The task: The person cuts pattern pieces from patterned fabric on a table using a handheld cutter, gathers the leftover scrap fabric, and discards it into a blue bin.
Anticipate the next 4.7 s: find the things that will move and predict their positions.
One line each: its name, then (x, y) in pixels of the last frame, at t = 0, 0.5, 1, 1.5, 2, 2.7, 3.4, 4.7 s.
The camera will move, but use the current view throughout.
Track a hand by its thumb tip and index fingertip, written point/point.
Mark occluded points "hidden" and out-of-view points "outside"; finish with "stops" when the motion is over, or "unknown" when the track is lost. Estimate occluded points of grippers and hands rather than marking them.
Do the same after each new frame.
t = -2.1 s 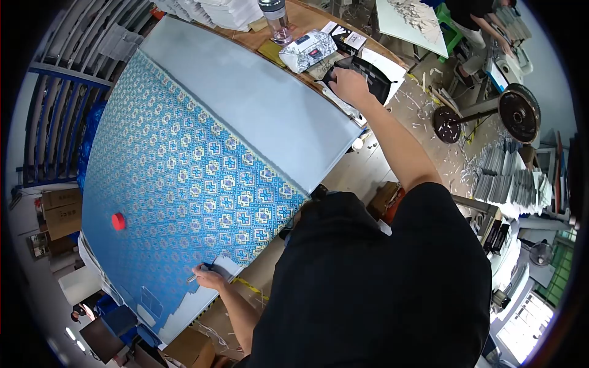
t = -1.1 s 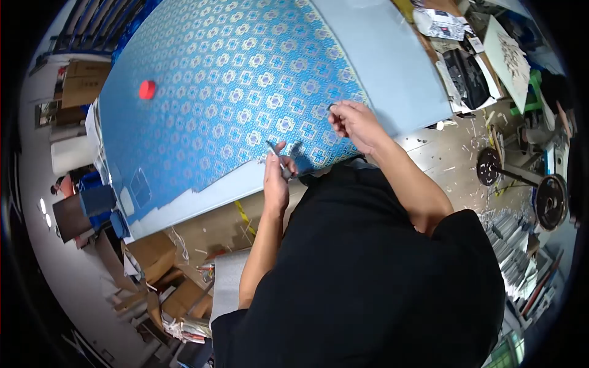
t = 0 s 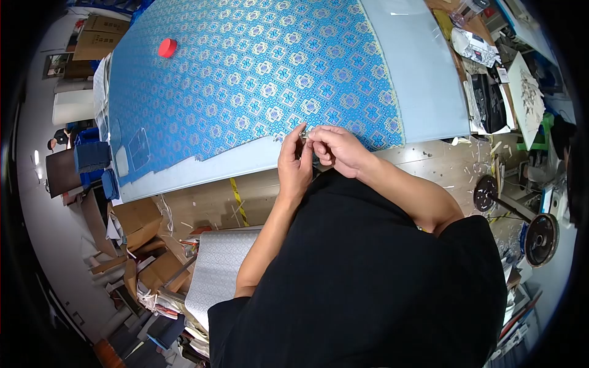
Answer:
small metal handheld cutter: (303, 140) (303, 141) (312, 138) (301, 144) (312, 145) (310, 147) (285, 132) (288, 130)
small metal blade: hidden hidden hidden hidden (315, 133) (338, 126) stops
small metal tightening key: (307, 134) (309, 136) (314, 134) (328, 129) hidden hidden hidden hidden
left hand: (310, 143)/(303, 125) (307, 145)/(303, 123) (308, 145)/(310, 125) (309, 147)/(304, 130) (317, 153)/(316, 135) (315, 152)/(317, 141) (288, 131)/(290, 125) (289, 130)/(290, 129)
right hand: (312, 134)/(313, 142) (313, 134)/(315, 142) (315, 136)/(318, 141) (331, 132)/(334, 132) (322, 135)/(322, 133) (362, 118)/(370, 119) (454, 31)/(458, 21) (406, 88)/(404, 86)

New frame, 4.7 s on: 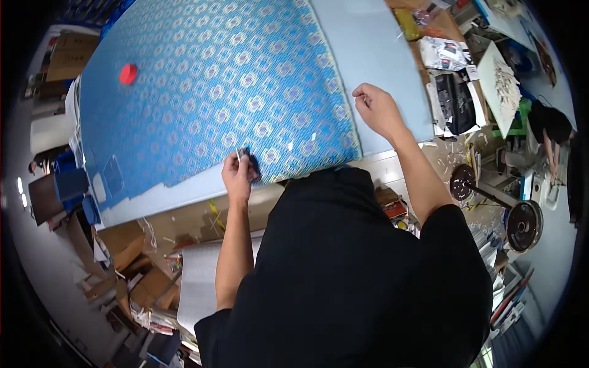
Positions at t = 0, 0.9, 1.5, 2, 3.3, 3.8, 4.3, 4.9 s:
small metal handheld cutter: (243, 155) (242, 157) (242, 157) (244, 157) (244, 158) (245, 157) (245, 159) (249, 171)
small metal blade: (290, 145) (290, 145) (290, 145) (291, 140) (290, 137) (283, 127) (282, 126) (257, 155)
left hand: (244, 156)/(245, 153) (246, 158)/(246, 152) (247, 158)/(247, 155) (247, 159)/(247, 155) (248, 159)/(248, 156) (248, 159)/(249, 156) (247, 160)/(249, 156) (244, 174)/(252, 169)
right hand: (359, 103)/(356, 101) (307, 144)/(311, 143) (309, 143)/(304, 138) (291, 148)/(285, 144) (288, 145)/(289, 141) (275, 141)/(277, 135) (273, 139)/(273, 136) (247, 164)/(247, 163)

